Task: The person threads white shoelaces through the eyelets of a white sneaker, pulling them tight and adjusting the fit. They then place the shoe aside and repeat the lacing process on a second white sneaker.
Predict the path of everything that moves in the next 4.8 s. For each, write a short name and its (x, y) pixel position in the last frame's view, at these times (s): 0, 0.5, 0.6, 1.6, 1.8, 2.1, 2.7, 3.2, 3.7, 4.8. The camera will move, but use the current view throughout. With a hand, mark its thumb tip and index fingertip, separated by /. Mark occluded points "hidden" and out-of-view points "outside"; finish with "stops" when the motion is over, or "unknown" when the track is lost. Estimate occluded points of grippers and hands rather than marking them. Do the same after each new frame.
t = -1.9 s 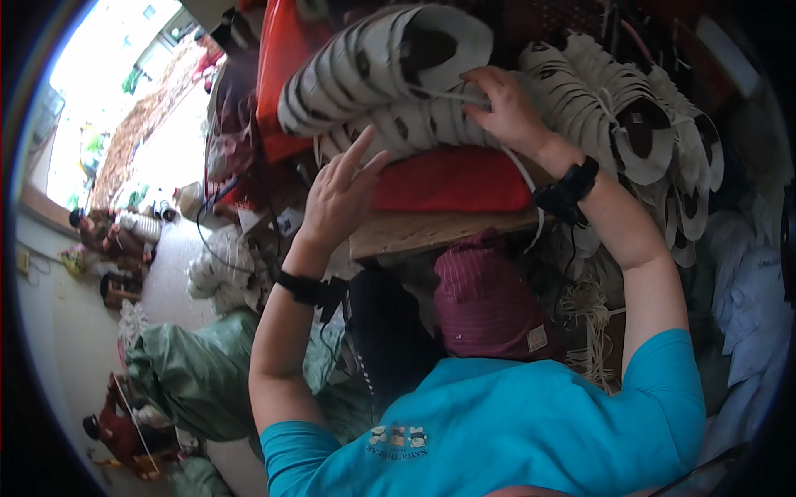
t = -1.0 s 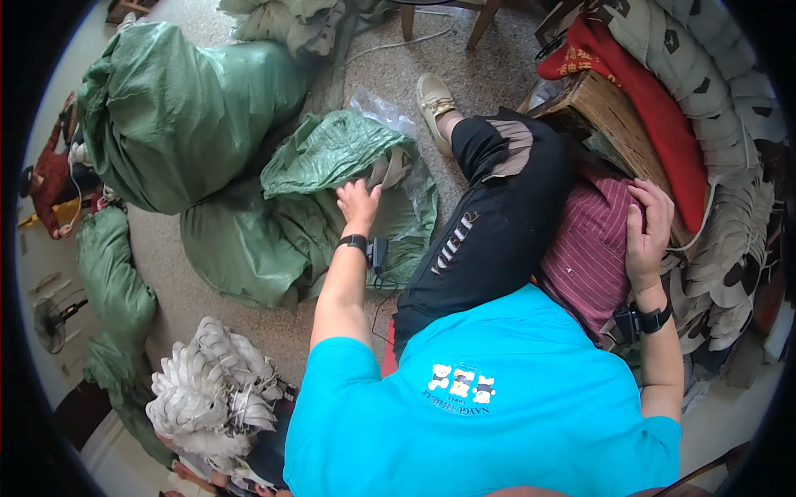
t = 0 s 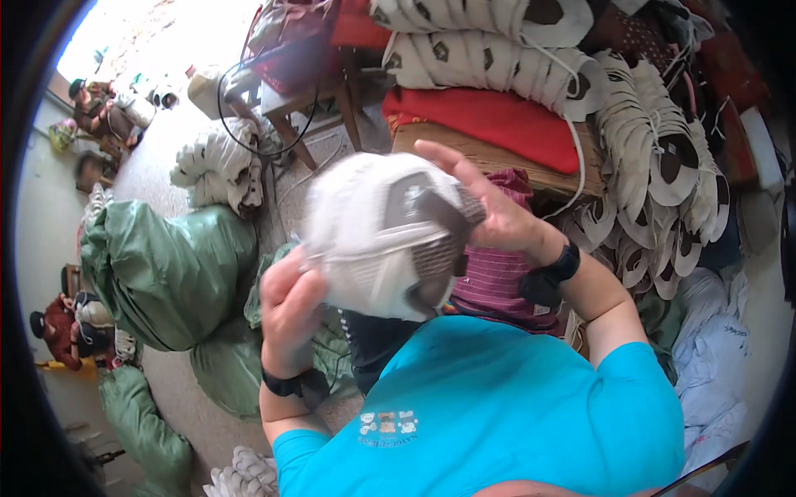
white sneaker upper with brown lining: (404, 242) (547, 239) (553, 240) (525, 246) (523, 239) stops
white sneaker upper with brown lining: (354, 224) (444, 109) (441, 102) (475, 146) (475, 146) (461, 133) (473, 143) stops
flat white shoelace: hidden hidden hidden hidden hidden hidden (565, 315) (560, 280) (544, 262) (529, 180)
left hand: (312, 275)/(335, 245) (441, 130)/(431, 143) (463, 125)/(451, 132) (518, 220)/(509, 179) (484, 215)/(494, 179) (427, 182)/(454, 170) (461, 196)/(467, 184) (549, 286)/(557, 272) (484, 260)/(483, 264) (511, 184)/(507, 180)
right hand: (461, 244)/(421, 143) (584, 192)/(563, 187) (595, 190)/(572, 186) (544, 199)/(531, 201) (553, 226)/(544, 222) (582, 294)/(577, 296) (564, 325)/(566, 327) (567, 293)/(562, 291) (617, 265)/(618, 261) (555, 181)/(556, 185)

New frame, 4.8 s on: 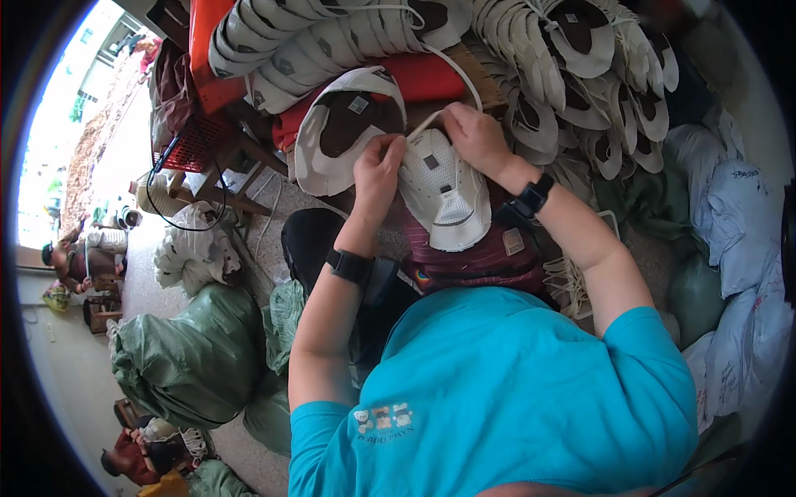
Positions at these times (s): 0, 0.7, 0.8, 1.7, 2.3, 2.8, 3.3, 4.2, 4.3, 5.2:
flat white shoelace: (420, 128) (457, 218) (447, 223) (462, 199) (455, 196) (449, 195) (434, 204) (475, 201) (475, 200) (453, 192)
left hand: (403, 142)/(402, 140) (447, 219)/(449, 216) (440, 223)/(443, 223) (443, 222)/(440, 197) (447, 218)/(435, 194) (432, 208)/(433, 197) (184, 304)/(183, 298) (421, 205)/(423, 214) (422, 205)/(424, 214) (419, 202)/(419, 184)
right hand: (445, 115)/(451, 117) (455, 229)/(442, 200) (458, 229)/(450, 215) (456, 202)/(458, 196) (451, 197)/(455, 189) (452, 202)/(450, 192) (513, 204)/(512, 197) (629, 232)/(624, 231) (623, 228)/(617, 228) (470, 189)/(480, 193)

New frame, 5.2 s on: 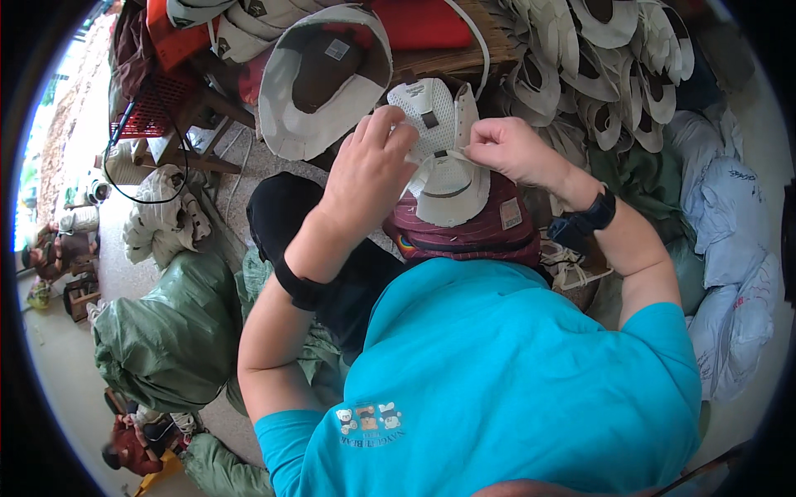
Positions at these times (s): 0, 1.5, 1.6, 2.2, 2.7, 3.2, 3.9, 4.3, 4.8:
flat white shoelace: (450, 154) (462, 150) (455, 151) (436, 142) (434, 125) (502, 61) (424, 138) (386, 84) (360, 87)
left hand: (411, 164)/(413, 143) (421, 109)/(423, 115) (423, 112)/(424, 113) (417, 109)/(419, 103) (416, 103)/(417, 86) (454, 93)/(483, 124) (361, 6)/(421, 26) outside (232, 50)/(283, 29)
right hand: (470, 152)/(480, 156) (464, 141)/(472, 128) (458, 135)/(468, 130) (441, 99)/(437, 102) (436, 84)/(430, 84) unknown

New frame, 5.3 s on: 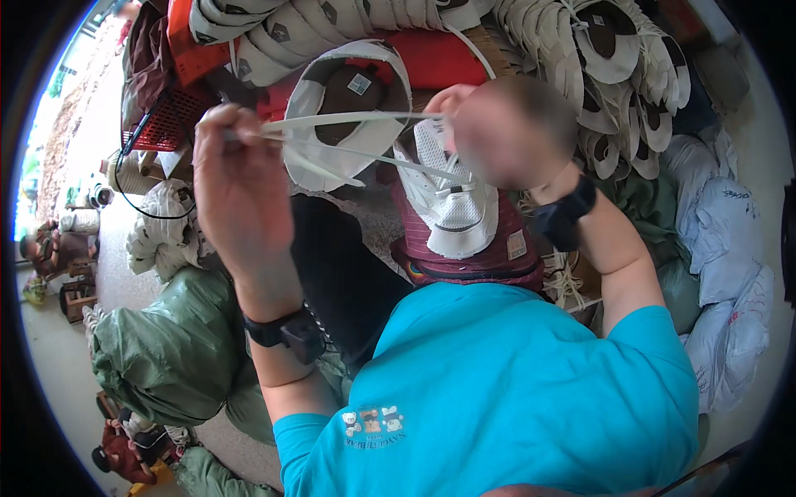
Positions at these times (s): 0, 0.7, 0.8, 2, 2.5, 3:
flat white shoelace: (373, 139) (451, 185) (454, 184) (442, 185) (444, 186) (453, 183)
left hand: (201, 136)/(227, 117) (159, 233)/(163, 226) (159, 233)/(165, 224) (414, 192)/(418, 201) (415, 197)/(408, 200) (421, 183)/(422, 162)
right hand: (453, 106)/(430, 111) (673, 165)/(670, 158) (676, 170)/(673, 164) (473, 180)/(475, 174) (482, 171)/(475, 162) (485, 173)/(469, 159)

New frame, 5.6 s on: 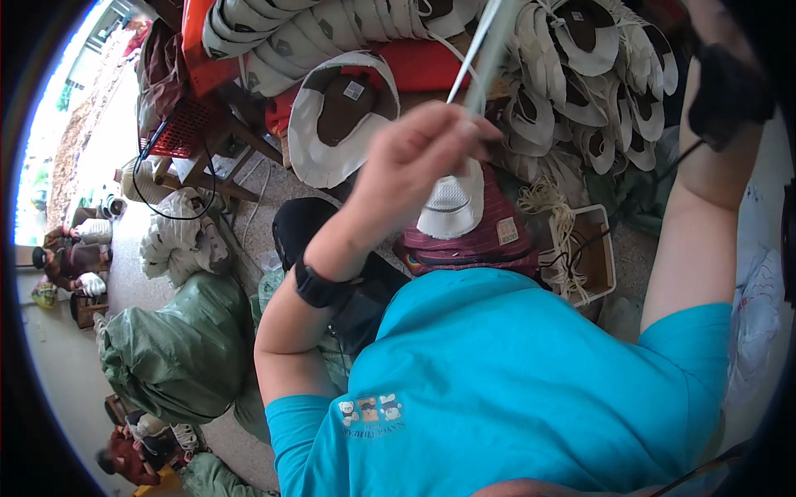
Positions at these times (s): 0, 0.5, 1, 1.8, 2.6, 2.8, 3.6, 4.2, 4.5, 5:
white sneaker upper with brown lining: (450, 193) (441, 175) (442, 181) stops
flat white shoelace: (476, 68) (395, 152) (416, 166) (437, 167) (437, 177) (437, 177) (440, 170) (443, 172) stops
left hand: (459, 127)/(474, 118) (240, 136)/(254, 130) (191, 182)/(199, 176) (335, 157)/(351, 158) (405, 179)/(411, 192) (410, 179)/(407, 186) (416, 152)/(413, 158) (426, 164)/(422, 157) stops

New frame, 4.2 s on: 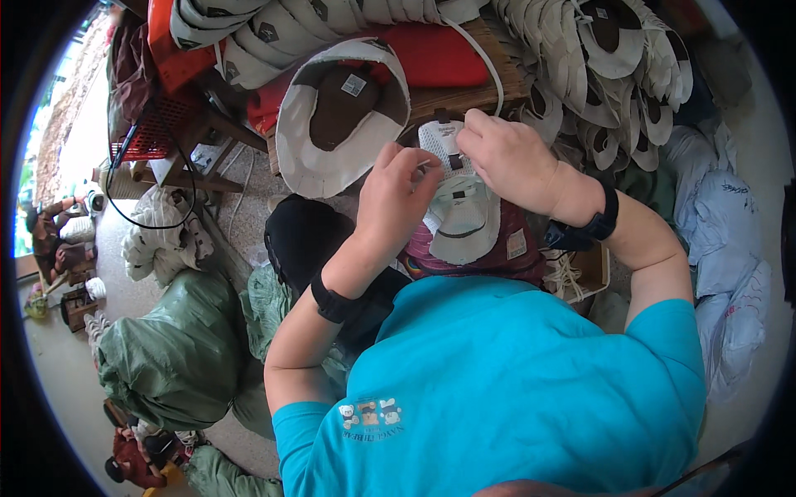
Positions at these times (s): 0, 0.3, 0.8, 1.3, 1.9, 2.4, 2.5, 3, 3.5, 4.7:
white sneaker upper with brown lining: (458, 189) (457, 191) (456, 192) (455, 193) (452, 155) (460, 176) (460, 176) (463, 174) (459, 191) (454, 189)
flat white shoelace: (454, 184) (454, 186) (452, 188) (445, 195) (413, 272) (462, 193) (463, 193) (465, 190) (458, 197) (453, 168)
left hand: (436, 174)/(430, 165) (439, 176)/(434, 164) (439, 175)/(432, 163) (406, 165)/(401, 158) (427, 188)/(420, 169) (433, 177)/(432, 168) (437, 174)/(435, 166) (440, 172)/(437, 164) (440, 167)/(438, 161) (313, 160)/(307, 166)
right hand: (474, 155)/(473, 149) (476, 160)/(470, 152) (464, 160)/(462, 150) (453, 165)/(446, 153) (439, 252)/(436, 251) (450, 276)/(445, 274) (451, 275)/(445, 274) (458, 271)/(449, 271) (465, 154)/(470, 149) (578, 122)/(577, 112)

